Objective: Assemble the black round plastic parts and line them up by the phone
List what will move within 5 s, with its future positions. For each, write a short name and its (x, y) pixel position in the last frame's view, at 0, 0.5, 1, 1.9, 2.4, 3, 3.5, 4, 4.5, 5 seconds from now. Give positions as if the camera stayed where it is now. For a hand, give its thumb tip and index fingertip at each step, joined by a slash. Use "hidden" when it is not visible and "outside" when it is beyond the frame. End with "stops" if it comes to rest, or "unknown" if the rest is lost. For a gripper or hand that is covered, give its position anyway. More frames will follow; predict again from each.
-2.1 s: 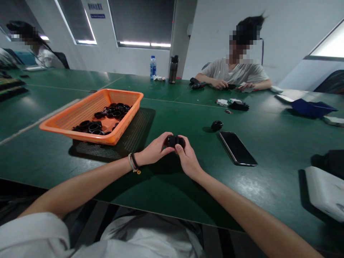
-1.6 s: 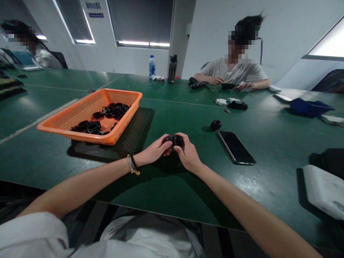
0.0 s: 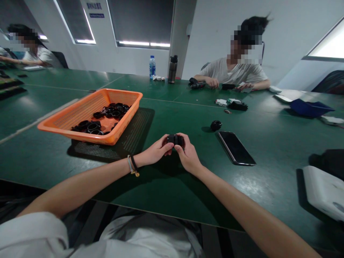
left hand: (175, 143)/(173, 144) (173, 148)/(173, 140) (174, 150)/(173, 140) (173, 143)/(174, 142) (173, 147)/(173, 139) (173, 140)/(172, 145) (173, 143)/(172, 145) (172, 147)/(173, 138) (173, 142)/(173, 141) (174, 142)/(172, 145)

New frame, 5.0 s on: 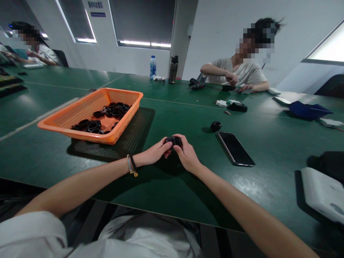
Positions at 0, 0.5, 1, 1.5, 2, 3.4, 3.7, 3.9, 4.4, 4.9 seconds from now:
black round plastic case: (174, 141) (173, 142) (173, 143) (172, 143) (173, 146) (174, 145) (174, 144) (175, 144) (179, 143) (179, 135)
left hand: (174, 142)/(172, 145) (173, 141)/(172, 145) (173, 147)/(173, 141) (173, 148)/(174, 139) (170, 136)/(173, 147) (172, 132)/(175, 148) (170, 134)/(172, 147) (168, 135)/(173, 144) (175, 135)/(175, 141) (177, 135)/(176, 127)
right hand: (174, 144)/(171, 137) (174, 145)/(172, 139) (175, 143)/(171, 143) (176, 138)/(174, 143) (178, 140)/(174, 144) (180, 139)/(176, 140) (180, 139)/(176, 142) (181, 138)/(178, 142) (182, 136)/(178, 142) (175, 141)/(175, 132)

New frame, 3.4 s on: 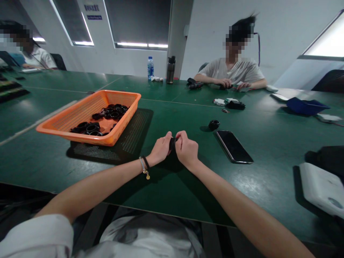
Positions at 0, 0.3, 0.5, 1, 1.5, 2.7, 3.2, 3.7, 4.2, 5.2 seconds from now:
black round plastic case: (173, 145) (172, 144) (173, 144) (178, 142) (178, 135) (224, 125) stops
left hand: (170, 132)/(174, 147) (168, 134)/(171, 147) (167, 135)/(172, 144) (174, 135)/(173, 141) (175, 135)/(174, 127) (178, 144)/(181, 141) (176, 143)/(180, 141) (164, 129)/(164, 121) (125, 113)/(113, 114) (164, 134)/(168, 125)
right hand: (179, 138)/(175, 140) (178, 139)/(174, 141) (180, 138)/(176, 142) (180, 135)/(176, 141) (174, 141)/(174, 132) (219, 128)/(224, 123) (196, 127)/(195, 120) (176, 144)/(172, 142) stops

